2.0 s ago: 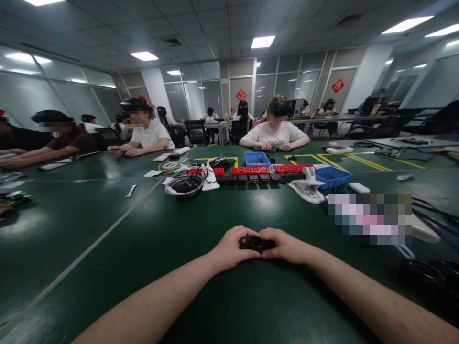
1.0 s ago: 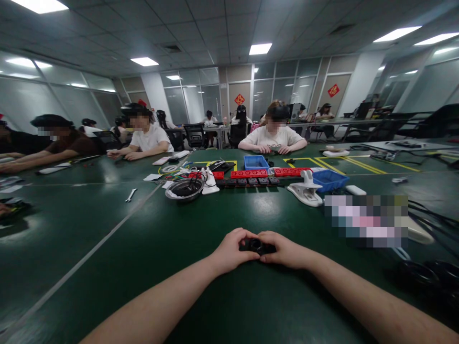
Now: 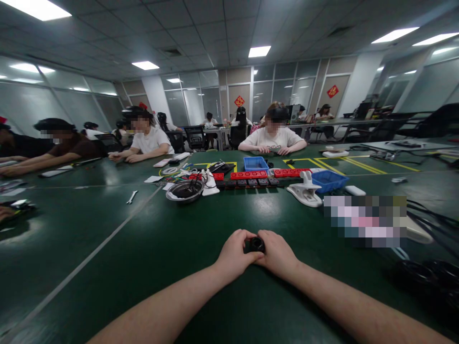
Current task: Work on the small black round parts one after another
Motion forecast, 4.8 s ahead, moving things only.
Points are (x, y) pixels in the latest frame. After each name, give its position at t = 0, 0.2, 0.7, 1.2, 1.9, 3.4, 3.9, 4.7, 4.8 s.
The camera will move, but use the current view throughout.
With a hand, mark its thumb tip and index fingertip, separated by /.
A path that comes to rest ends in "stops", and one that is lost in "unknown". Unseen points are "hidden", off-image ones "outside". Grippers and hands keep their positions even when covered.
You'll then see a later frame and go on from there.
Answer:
right hand: (253, 257)/(258, 246) (254, 265)/(253, 244) (264, 262)/(255, 254) (258, 263)/(261, 249) (261, 259)/(257, 252) stops

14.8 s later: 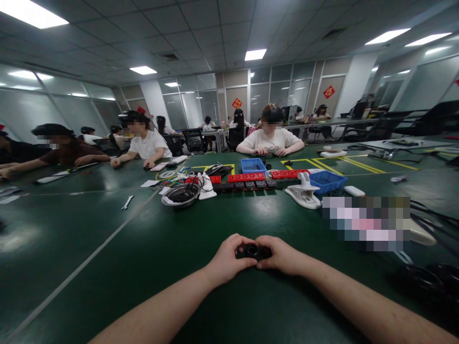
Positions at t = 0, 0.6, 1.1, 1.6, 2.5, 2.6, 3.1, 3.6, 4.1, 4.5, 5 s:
right hand: (259, 267)/(257, 256) (260, 269)/(252, 255) (259, 267)/(253, 259) (252, 266)/(257, 253) (259, 270)/(255, 259) (259, 272)/(257, 259) (251, 270)/(255, 254) (260, 271)/(255, 260) (259, 269)/(257, 260) (250, 262)/(257, 252) (259, 266)/(255, 257)

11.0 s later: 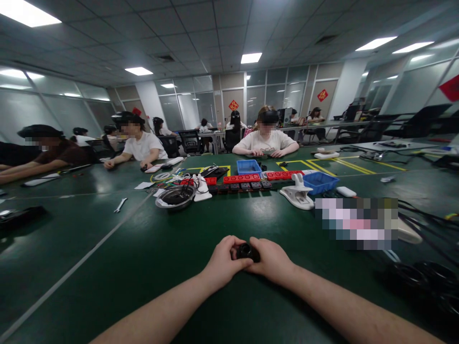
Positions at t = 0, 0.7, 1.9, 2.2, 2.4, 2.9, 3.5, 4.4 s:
right hand: (247, 267)/(252, 254) (253, 269)/(252, 262) (249, 269)/(241, 253) (251, 270)/(246, 258) (251, 269)/(250, 259) (246, 270)/(244, 252) (253, 268)/(249, 261) (250, 274)/(245, 253)

